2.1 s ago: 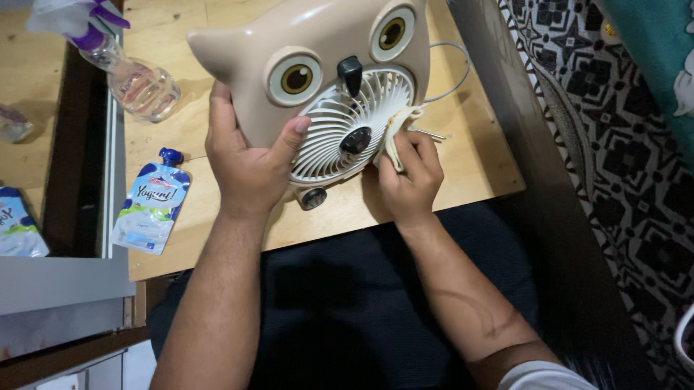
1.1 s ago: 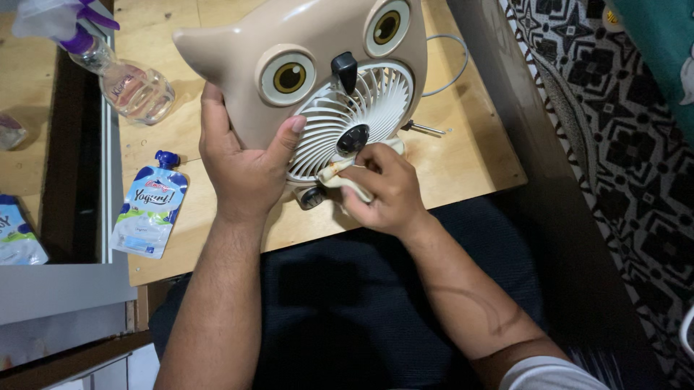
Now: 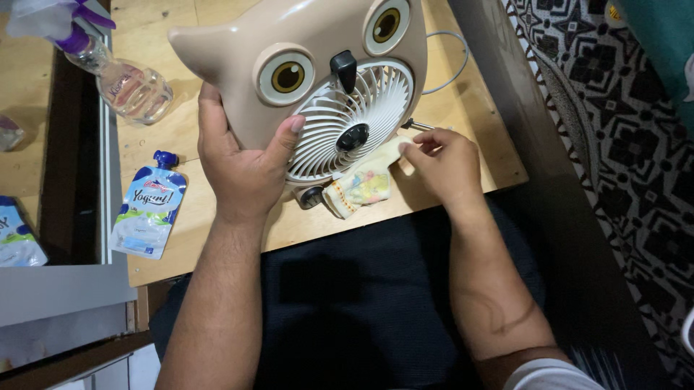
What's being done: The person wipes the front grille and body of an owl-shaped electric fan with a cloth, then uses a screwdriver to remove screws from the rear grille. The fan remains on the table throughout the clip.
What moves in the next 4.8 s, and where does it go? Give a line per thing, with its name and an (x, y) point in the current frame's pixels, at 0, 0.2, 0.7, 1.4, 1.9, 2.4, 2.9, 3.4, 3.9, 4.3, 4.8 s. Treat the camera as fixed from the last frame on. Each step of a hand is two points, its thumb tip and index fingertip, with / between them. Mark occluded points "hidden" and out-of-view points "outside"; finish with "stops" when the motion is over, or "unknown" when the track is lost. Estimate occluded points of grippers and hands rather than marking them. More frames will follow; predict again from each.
small cream patterned cloth: (363, 182) (363, 181) (362, 175) (348, 181) (350, 181) (343, 179) (351, 181) (356, 183) (349, 191) (332, 197) (331, 207)
right hand: (403, 148)/(417, 142) (397, 152)/(404, 146) (394, 139)/(400, 128) (372, 158)/(367, 135) (381, 151)/(371, 131) (371, 156)/(360, 130) (382, 154)/(369, 131) (377, 149)/(372, 136) (371, 158)/(357, 156) (345, 160)/(335, 162) (348, 155)/(336, 157)

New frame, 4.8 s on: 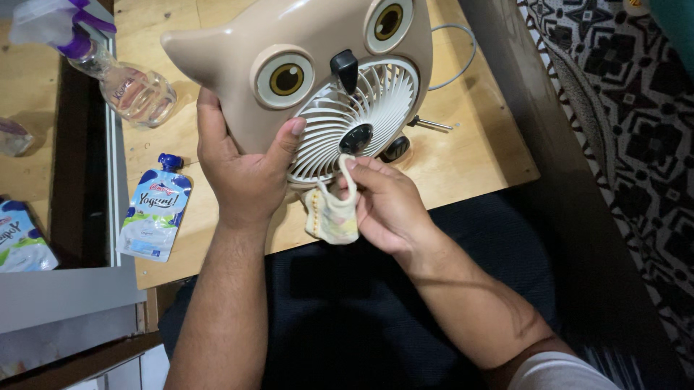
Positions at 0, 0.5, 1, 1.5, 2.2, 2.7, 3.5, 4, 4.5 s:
small cream patterned cloth: (333, 210) (336, 208) (355, 193) (358, 193) (353, 193) (368, 182) (370, 154) (361, 169) (364, 177)
right hand: (349, 158)/(338, 160) (355, 157)/(343, 157) (387, 137)/(382, 134) (357, 150)/(357, 130) (359, 157)/(353, 130) (384, 132)/(382, 118) (368, 97)/(372, 88) (371, 121)/(367, 103) (368, 129)/(368, 119)

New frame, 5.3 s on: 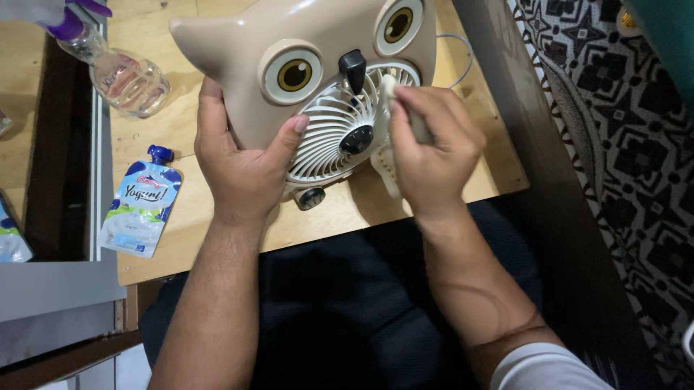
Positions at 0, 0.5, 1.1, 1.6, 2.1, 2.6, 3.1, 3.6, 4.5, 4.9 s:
small cream patterned cloth: (385, 146) (384, 192) (390, 143) (384, 175) (386, 201) (395, 164) (354, 189) (411, 208) (412, 203) (404, 207)
right hand: (397, 103)/(400, 87) (378, 129)/(379, 120) (398, 99)/(402, 86) (386, 111)/(395, 109) (366, 173)/(365, 166) (380, 147)/(386, 139) (347, 177)/(351, 172) (341, 176)/(343, 171) (337, 183)/(338, 174) (328, 182)/(329, 171)

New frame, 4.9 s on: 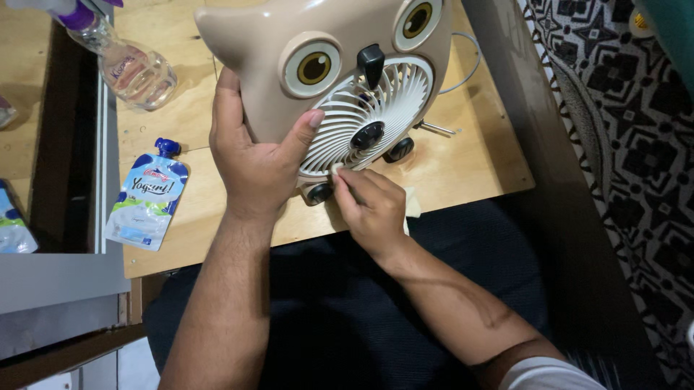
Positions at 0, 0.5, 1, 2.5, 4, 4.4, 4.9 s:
small cream patterned cloth: (411, 204) (361, 187) (408, 207) (385, 173) (393, 152) (356, 203) (330, 240)
left hand: (319, 115)/(252, 63) (318, 114)/(251, 64) (317, 114)/(250, 63) (315, 112)/(250, 65) (302, 126)/(240, 62) (296, 176)/(234, 143) (320, 214)/(311, 193)
right hand: (335, 177)/(337, 167) (343, 170)/(347, 169) (341, 179)/(342, 166) (402, 131)/(402, 122) (316, 145)/(309, 116) (364, 155)/(367, 132) (366, 189)/(365, 177)

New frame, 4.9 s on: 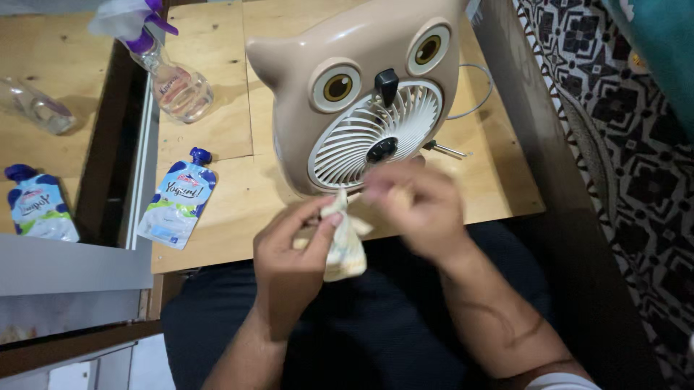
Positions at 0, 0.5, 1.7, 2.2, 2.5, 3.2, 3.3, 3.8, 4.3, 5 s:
beige owl-shaped electric fan: (373, 93) (369, 90) (357, 90) stops
small cream patterned cloth: (342, 241) (359, 176) (328, 198) (345, 204) (341, 197) (340, 198) (336, 199) (345, 200) (342, 197) (344, 202)
left hand: (334, 216)/(326, 196) (352, 139)/(343, 131) (295, 161)/(297, 150) (330, 195)/(328, 179) (318, 171)/(326, 150) (317, 167)/(320, 146) (311, 166)/(308, 145) (330, 174)/(320, 144) (323, 166)/(321, 146) (330, 161)/(330, 144)
right hand: (378, 196)/(378, 185) (426, 116)/(444, 83) (421, 130)/(437, 107) stops

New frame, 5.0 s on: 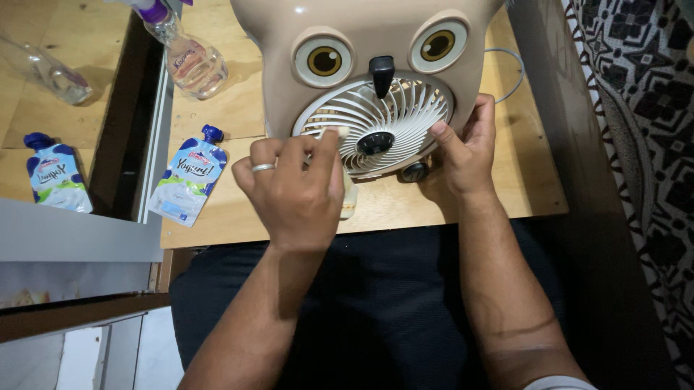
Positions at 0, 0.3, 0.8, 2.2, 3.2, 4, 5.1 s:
small cream patterned cloth: (347, 192) (361, 179) (350, 195) (333, 134) (346, 196) (339, 197) (348, 194)
left hand: (335, 147)/(335, 129) (351, 153)/(358, 132) (333, 175)/(339, 156) (337, 144)/(335, 129) (331, 178)/(344, 160) (318, 158)/(309, 141) (341, 142)/(338, 130)

